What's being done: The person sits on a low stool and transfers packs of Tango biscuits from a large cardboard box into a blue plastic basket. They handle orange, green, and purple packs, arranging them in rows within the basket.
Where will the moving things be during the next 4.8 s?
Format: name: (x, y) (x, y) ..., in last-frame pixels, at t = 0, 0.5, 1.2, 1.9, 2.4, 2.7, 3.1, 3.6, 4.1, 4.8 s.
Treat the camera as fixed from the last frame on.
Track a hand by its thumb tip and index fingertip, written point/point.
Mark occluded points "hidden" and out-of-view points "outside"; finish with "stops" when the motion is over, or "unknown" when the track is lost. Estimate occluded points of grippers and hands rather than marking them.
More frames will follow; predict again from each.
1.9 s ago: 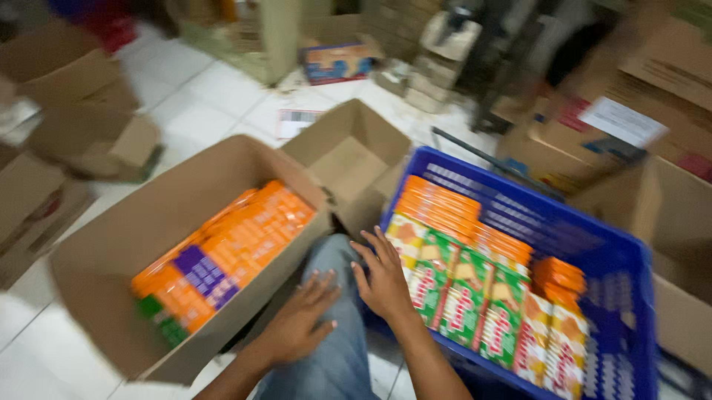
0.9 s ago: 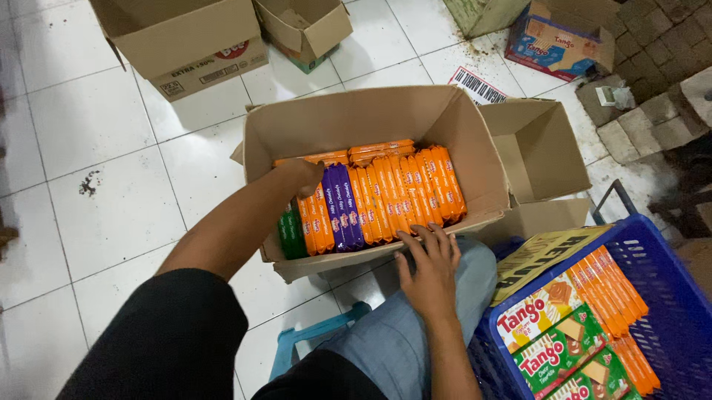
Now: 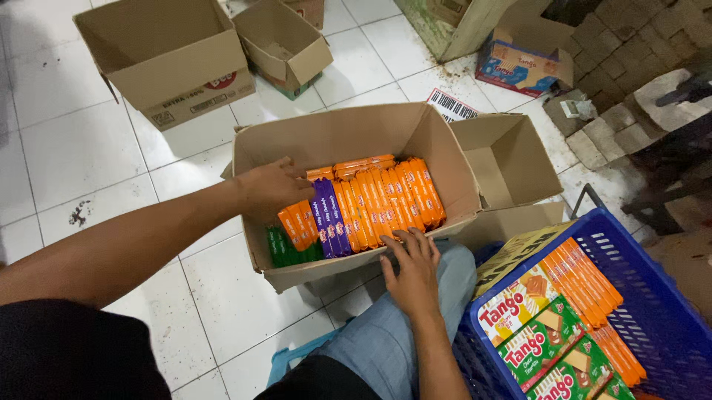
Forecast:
bunch of orange Tango packs: (297, 221) (365, 145) (689, 341) (706, 385) (665, 347) (655, 341) (655, 343) (650, 346) stops
left hand: (276, 219)/(310, 195) (338, 161)/(351, 109) (597, 327)/(592, 310) (533, 367)/(568, 353) (532, 365)/(569, 350) (534, 366)/(567, 351) (537, 365)/(574, 353) (544, 341)/(554, 329) (405, 333)/(431, 308) (318, 219)/(342, 214)
right hand: (383, 257)/(382, 239) (391, 268)/(394, 238) outside (683, 396)/outside (648, 350)/(653, 337) (653, 367)/(650, 334) (651, 364)/(648, 333) (598, 322)/(600, 306) (409, 245)/(422, 219) (418, 247)/(423, 224)

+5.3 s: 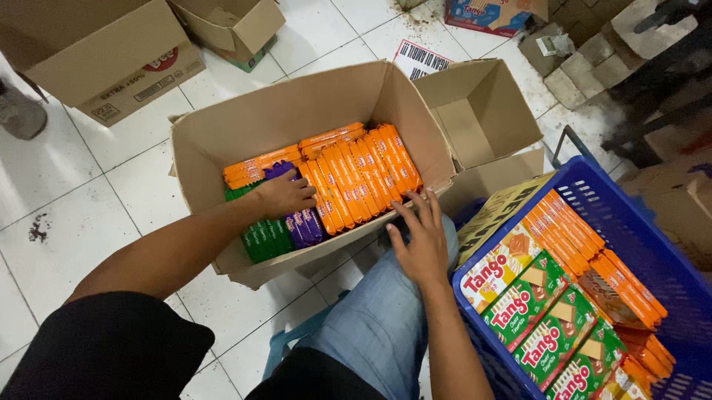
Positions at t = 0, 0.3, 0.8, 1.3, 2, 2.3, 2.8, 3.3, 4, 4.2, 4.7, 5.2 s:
bunch of purple Tango packs: (296, 209) (291, 210) (275, 203) (292, 124) (677, 316) outside (618, 306) (623, 310) (627, 319) stops
left hand: (291, 204)/(313, 202) (281, 206)/(304, 203) (263, 210)/(289, 200) (280, 146)/(284, 111) (584, 338)/(614, 289) (516, 319)/(546, 299) (513, 318)/(548, 295) (508, 317)/(553, 298) (500, 314)/(541, 295) (503, 315)/(543, 297) (511, 318)/(548, 300) (427, 312)/(444, 264)
right hand: (391, 223)/(392, 202) (389, 225)/(392, 202) (389, 224)/(389, 203) (391, 227)/(394, 202) (687, 384)/outside (703, 380)/outside (604, 326)/(622, 297) (604, 321)/(618, 297) (656, 354)/(659, 340) (654, 356)/(670, 347) (657, 349)/(665, 338) (500, 298)/(500, 283)

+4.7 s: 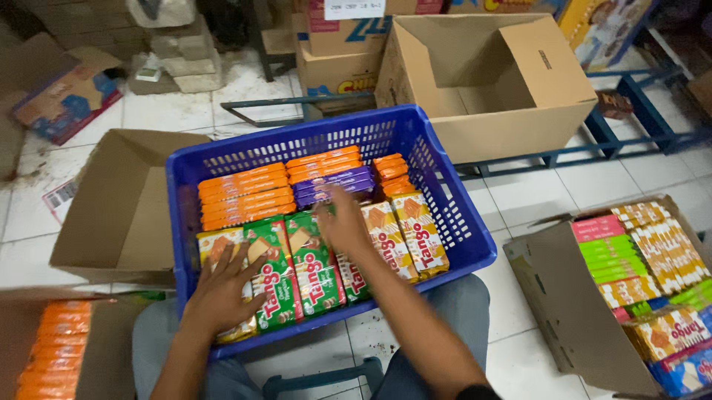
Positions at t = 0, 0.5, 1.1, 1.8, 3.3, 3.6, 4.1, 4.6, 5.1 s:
bunch of orange Tango packs: outside outside outside outside outside (85, 325) (240, 188) (222, 171) (226, 171)
left hand: (266, 297)/(265, 256) (207, 392)/(163, 354) outside outside outside (132, 366)/(95, 310) (199, 265)/(184, 239) (204, 264)/(195, 244) (208, 264)/(197, 245)
right hand: (318, 205)/(316, 193) (179, 343)/(162, 338) outside outside outside (110, 390)/(101, 291) (261, 214)/(232, 178) (229, 196)/(203, 167) (224, 193)/(208, 167)

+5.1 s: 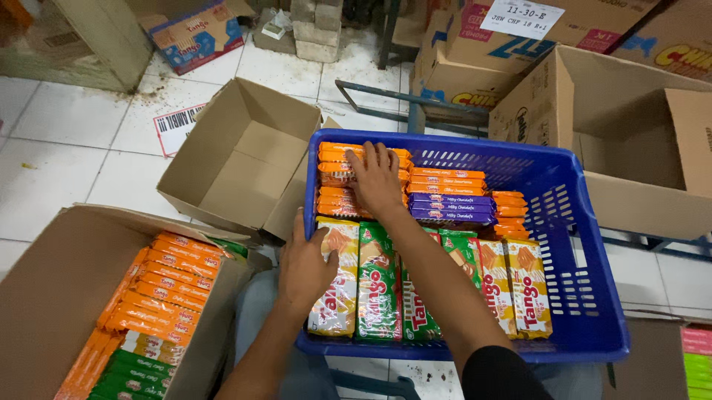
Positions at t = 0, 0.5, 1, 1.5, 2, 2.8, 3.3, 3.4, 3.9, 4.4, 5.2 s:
bunch of orange Tango packs: (154, 317) (154, 317) (154, 317) (154, 317) (149, 343) (87, 363) outside outside (348, 340) (416, 207) (377, 194)
left hand: (334, 255)/(327, 232) (330, 255)/(294, 214) outside/(132, 396) (164, 367)/(177, 327) (175, 352)/(182, 318) (108, 374)/(89, 335) (5, 365)/outside (80, 363)/(24, 348) (331, 325)/(342, 334) (329, 296)/(300, 260) (331, 296)/(321, 270)
right hand: (353, 184)/(350, 154) (295, 236)/(291, 206) (229, 361)/(220, 314) outside/(154, 386) outside/(150, 382) outside/(146, 383) (184, 389)/(163, 368) (212, 366)/(206, 337) (345, 325)/(330, 274) (419, 220)/(438, 189) (395, 205)/(413, 187)

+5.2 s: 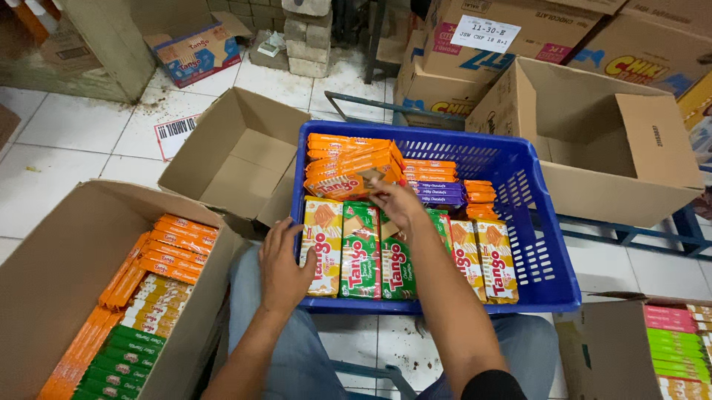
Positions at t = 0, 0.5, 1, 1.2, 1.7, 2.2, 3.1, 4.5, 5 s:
bunch of orange Tango packs: (354, 172) (362, 186) (346, 180) (345, 179) (346, 176) (347, 175) (346, 181) stops
bunch of orange Tango packs: (172, 259) (172, 259) (172, 259) (172, 259) (172, 259) (172, 259) (172, 259) (147, 298) (152, 299)
left hand: (312, 252)/(303, 229) (312, 254)/(304, 232) (310, 252)/(304, 232) (311, 252)/(305, 233) (309, 251)/(306, 236) (310, 253)/(306, 239) (266, 361)/(261, 322) (141, 334)/(143, 292) (120, 331)/(159, 330)
right hand: (370, 182)/(388, 171) (381, 200)/(406, 182) (355, 194)/(382, 160) (340, 200)/(330, 178) (337, 194)/(329, 169) (336, 192)/(327, 168) (258, 294)/(254, 264) (176, 307)/(160, 298) (197, 319)/(175, 287)

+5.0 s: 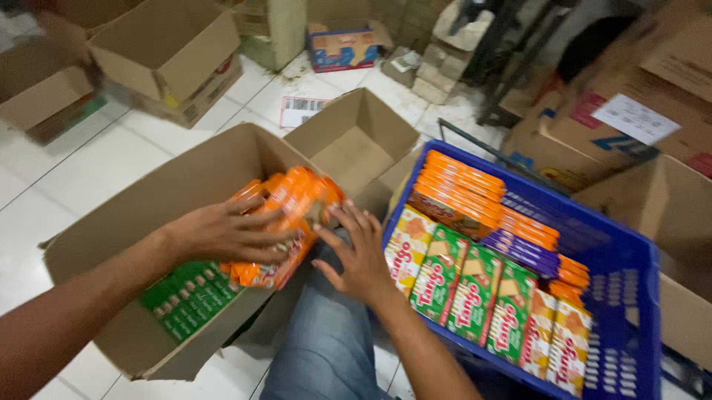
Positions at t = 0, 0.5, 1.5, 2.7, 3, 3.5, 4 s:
bunch of orange Tango packs: (278, 231) (449, 320) (531, 214) (541, 215) (532, 215) stops
left hand: (249, 244)/(280, 257) (429, 260)/(450, 265) (412, 230)/(421, 185) (424, 226)/(421, 184) (424, 224)/(407, 190) (327, 310)/(332, 303) (278, 226)/(290, 202)
right hand: (313, 262)/(314, 228) (473, 353)/(474, 297) (533, 233)/(545, 200) (511, 225)/(534, 201) (394, 243)/(402, 222) (323, 268)/(325, 244) (314, 271)/(314, 254)

